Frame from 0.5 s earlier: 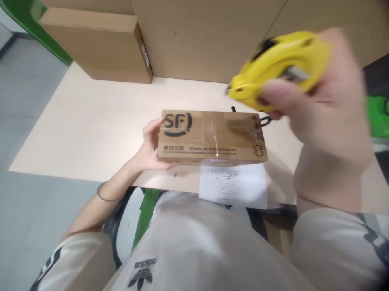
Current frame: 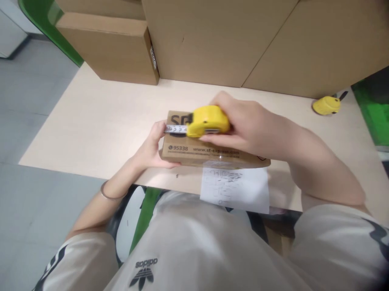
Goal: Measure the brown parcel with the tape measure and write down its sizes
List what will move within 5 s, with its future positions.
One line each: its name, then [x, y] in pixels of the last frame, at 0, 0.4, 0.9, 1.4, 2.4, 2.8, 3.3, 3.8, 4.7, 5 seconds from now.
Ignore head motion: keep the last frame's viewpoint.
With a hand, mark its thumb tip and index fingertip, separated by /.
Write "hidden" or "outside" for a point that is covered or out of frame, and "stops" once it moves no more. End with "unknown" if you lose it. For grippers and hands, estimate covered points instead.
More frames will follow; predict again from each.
small brown cardboard parcel with yellow tape: [216, 142] [215, 139] [215, 140] [209, 140] [205, 141] stops
yellow tape measure: [208, 122] [208, 117] [208, 111] [207, 53] [193, 134] stops
black pen: [239, 113] [239, 113] [239, 113] [239, 113] [239, 113] [277, 116] [274, 118] [275, 120] [274, 121] [275, 117]
left hand: [176, 171]/[162, 118] [176, 171]/[169, 126] [176, 170]/[152, 115] [175, 133]/[172, 109] [178, 124]/[176, 120] [178, 123]/[176, 114] stops

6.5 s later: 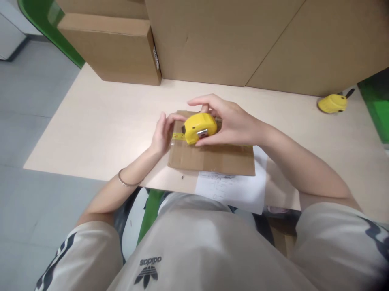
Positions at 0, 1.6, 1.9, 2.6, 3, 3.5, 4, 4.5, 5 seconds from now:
small brown cardboard parcel with yellow tape: [212, 145] [212, 145] [212, 145] [212, 145] [212, 145] [212, 145] [212, 141] [225, 135] [226, 143]
yellow tape measure: [200, 129] [178, 131] [225, 139] [240, 109] [234, 95] [244, 165] [277, 134] outside [197, 118]
left hand: [162, 108]/[184, 122] [159, 109]/[181, 121] [182, 126]/[191, 121] [221, 193]/[236, 174] [222, 195]/[236, 173] [225, 193]/[225, 175] [176, 118]/[187, 120] [178, 162]/[181, 116] [180, 168]/[176, 116]
right hand: [195, 148]/[188, 113] [184, 136]/[174, 127] [222, 150]/[210, 139] [237, 117]/[228, 108] [232, 105]/[223, 94] [247, 175]/[242, 162] [271, 142]/[268, 143] [346, 96]/[365, 82] [189, 134]/[201, 122]

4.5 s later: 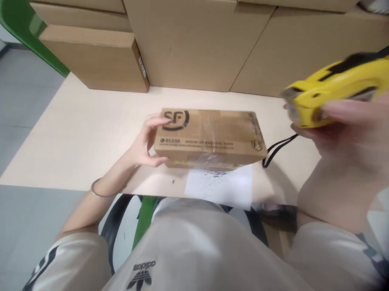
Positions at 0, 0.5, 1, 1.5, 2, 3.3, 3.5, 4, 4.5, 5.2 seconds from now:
small brown cardboard parcel with yellow tape: [210, 138] [213, 146] [212, 143] [212, 144] hidden [196, 146] stops
yellow tape measure: [337, 91] [182, 123] [301, 135] [225, 123] [192, 100] [194, 138] stops
black pen: [225, 117] [225, 117] [225, 117] hidden hidden [231, 120] [255, 115] [259, 128] [259, 134] [256, 129]
left hand: [167, 166]/[166, 122] [170, 173]/[161, 122] [169, 173]/[170, 131] [169, 173]/[163, 121] unknown
right hand: [299, 101]/[313, 89] [173, 138]/[184, 127] [284, 152]/[286, 134] [220, 140]/[229, 128] [182, 114]/[178, 89] [235, 130]/[237, 138] [232, 132]/[240, 132] [227, 141]/[235, 139] stops

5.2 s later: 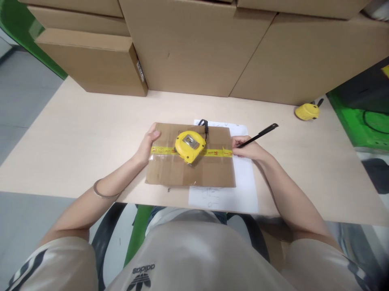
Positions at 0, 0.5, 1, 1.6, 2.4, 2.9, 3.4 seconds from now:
yellow tape measure: [190, 145] [190, 145] [190, 145] [190, 147] [263, 140] [209, 138] hidden
black pen: [257, 137] [247, 132] [219, 123] stops
left hand: [159, 129]/[163, 131] [160, 130]/[164, 131] [161, 131]/[163, 122] [158, 140]/[169, 133] [163, 146]/[171, 133] [161, 143]/[170, 133] [159, 158]/[169, 141]
right hand: [226, 151]/[235, 148] [224, 151]/[236, 150] [232, 132]/[235, 137] [184, 165]/[179, 142] [246, 153]/[252, 140] [210, 154]/[215, 140] unknown

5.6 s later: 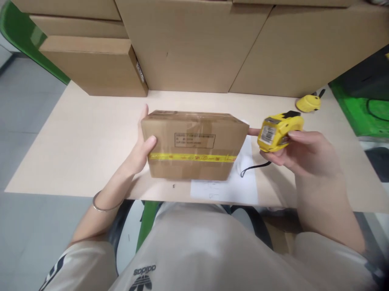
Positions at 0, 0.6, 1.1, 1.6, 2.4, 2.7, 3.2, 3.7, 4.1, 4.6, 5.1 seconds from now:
small brown cardboard parcel with yellow tape: [194, 146] [199, 146] [201, 145] [200, 145] [191, 154] stops
yellow tape measure: [280, 132] [158, 118] [277, 122] [250, 121] [195, 149] stops
black pen: [220, 120] [220, 120] [220, 120] [220, 120] [220, 120] [220, 120] [237, 117] [258, 125] [254, 119] stops
right hand: [274, 132]/[260, 130] [153, 136]/[163, 119] [265, 141]/[266, 127] [237, 141]/[248, 125] [187, 153]/[183, 140] [223, 111]/[223, 117] [231, 125]/[235, 134] [228, 129]/[233, 134] [228, 127]/[231, 136] stops

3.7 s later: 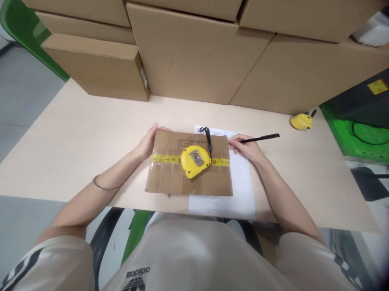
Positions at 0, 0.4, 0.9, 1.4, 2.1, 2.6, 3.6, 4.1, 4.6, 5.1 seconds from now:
yellow tape measure: [195, 160] [195, 160] [195, 160] [195, 160] [195, 160] [195, 160] [195, 160] [195, 159] [168, 149] [180, 155]
black pen: [257, 139] [253, 134] [255, 135] [254, 133] [256, 134] [256, 135] [229, 136] [217, 138] stops
left hand: [159, 120]/[171, 134] [158, 119]/[171, 135] [162, 121]/[171, 136] [163, 123]/[170, 137] [163, 124]/[165, 140] [163, 123]/[166, 139] [155, 125]/[166, 130] [161, 147]/[168, 144] [142, 133]/[167, 137] [157, 150]/[167, 142]
right hand: [227, 141]/[231, 145] [227, 139]/[229, 147] [228, 139]/[230, 147] [228, 136]/[230, 146] [228, 136]/[229, 145] [228, 136]/[229, 144] [226, 143]/[238, 155] [197, 173]/[188, 149] [158, 165]/[163, 136] [175, 166]/[174, 147]

